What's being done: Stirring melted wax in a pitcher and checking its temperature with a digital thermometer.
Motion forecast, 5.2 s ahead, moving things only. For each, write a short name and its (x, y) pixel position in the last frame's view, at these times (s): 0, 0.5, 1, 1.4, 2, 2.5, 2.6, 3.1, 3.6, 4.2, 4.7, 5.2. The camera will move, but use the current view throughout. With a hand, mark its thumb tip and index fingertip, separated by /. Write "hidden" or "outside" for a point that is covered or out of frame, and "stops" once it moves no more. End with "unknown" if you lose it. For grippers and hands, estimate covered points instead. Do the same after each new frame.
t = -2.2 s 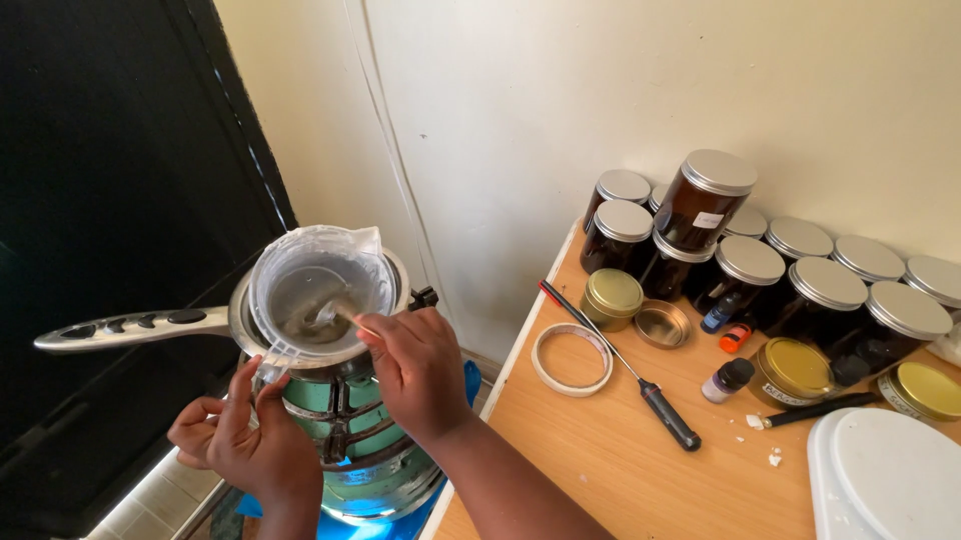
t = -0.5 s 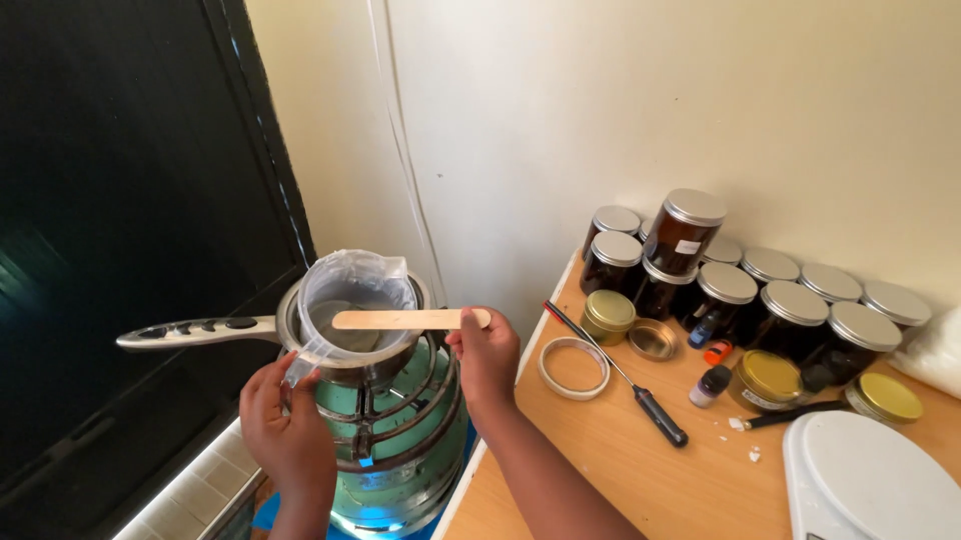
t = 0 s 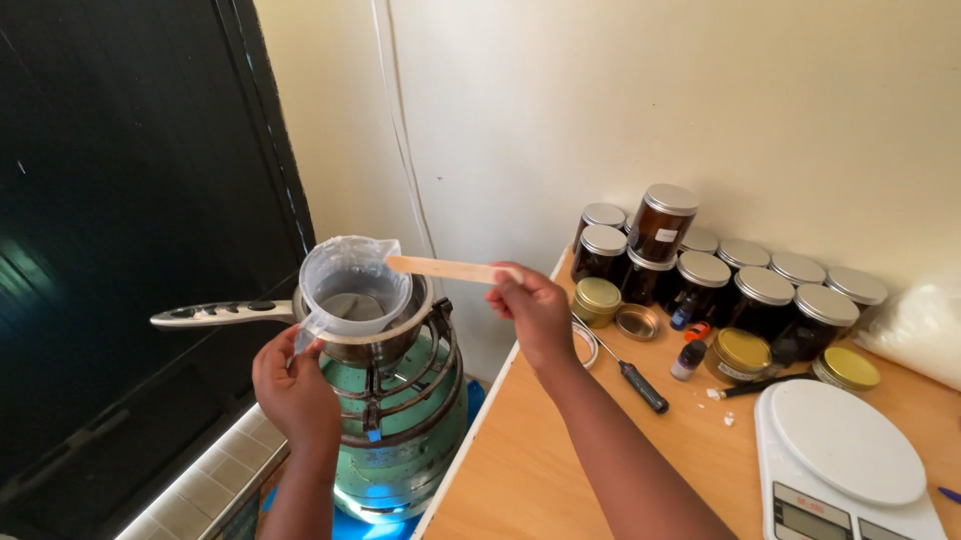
wooden stirring stick: (453, 270) (485, 313) (439, 281) (557, 246) (814, 308) outside outside hidden hidden hidden hidden hidden
black digital probe thermometer: (628, 370) (628, 370) (628, 370) (628, 370) (628, 370) (628, 370) (628, 370) (628, 370) (622, 367) (627, 220) (483, 235) (458, 260)
left hand: (309, 347)/(300, 329) (319, 334)/(297, 322) (316, 347)/(303, 336) (317, 344)/(303, 332) (325, 347)/(302, 334) (325, 345)/(299, 336) (326, 343)/(299, 334) (327, 345)/(304, 334) (338, 347)/(312, 335) (337, 345)/(313, 332) (340, 345)/(318, 331) (319, 350)/(305, 329)
right hand: (501, 275)/(492, 266) (525, 332)/(506, 330) (482, 325)/(468, 318) (615, 287)/(604, 285) (897, 355)/(887, 362) outside outside (950, 404)/(899, 403) (624, 391)/(644, 396) (650, 240)/(656, 240) (521, 245)/(522, 242) (493, 251)/(500, 242)

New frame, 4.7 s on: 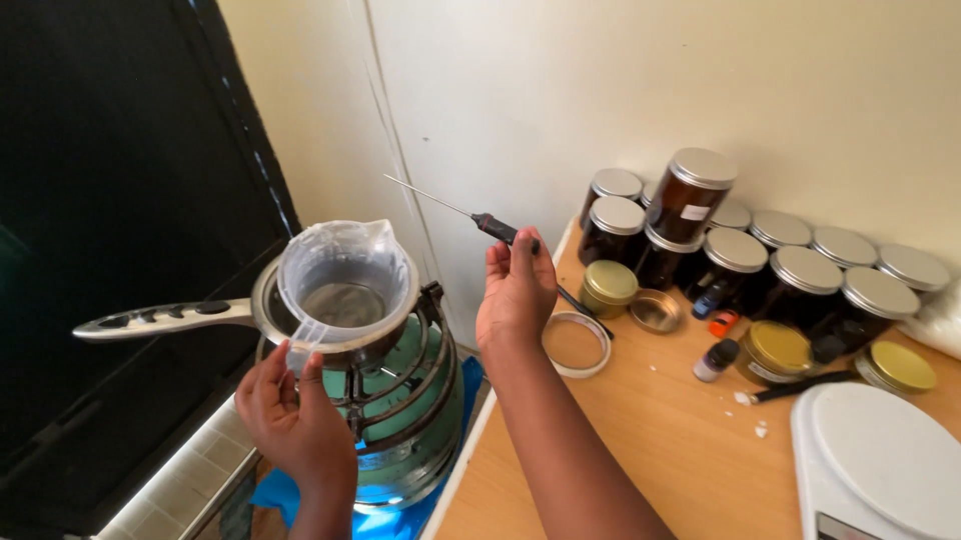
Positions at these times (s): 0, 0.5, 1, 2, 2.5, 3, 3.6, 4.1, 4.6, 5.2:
black digital probe thermometer: (482, 220) (453, 248) (456, 256) (392, 281) stops
left hand: (313, 359)/(286, 343) (290, 364)/(271, 341) (294, 361)/(273, 340) (293, 363)/(273, 340) (295, 363)/(274, 345) (293, 368)/(275, 348) (301, 359)/(274, 348) stops
right hand: (528, 235)/(528, 229) (494, 239)/(501, 227) (495, 242)/(505, 225) (420, 270)/(429, 249) (426, 271)/(432, 244) (422, 273)/(428, 246) stops

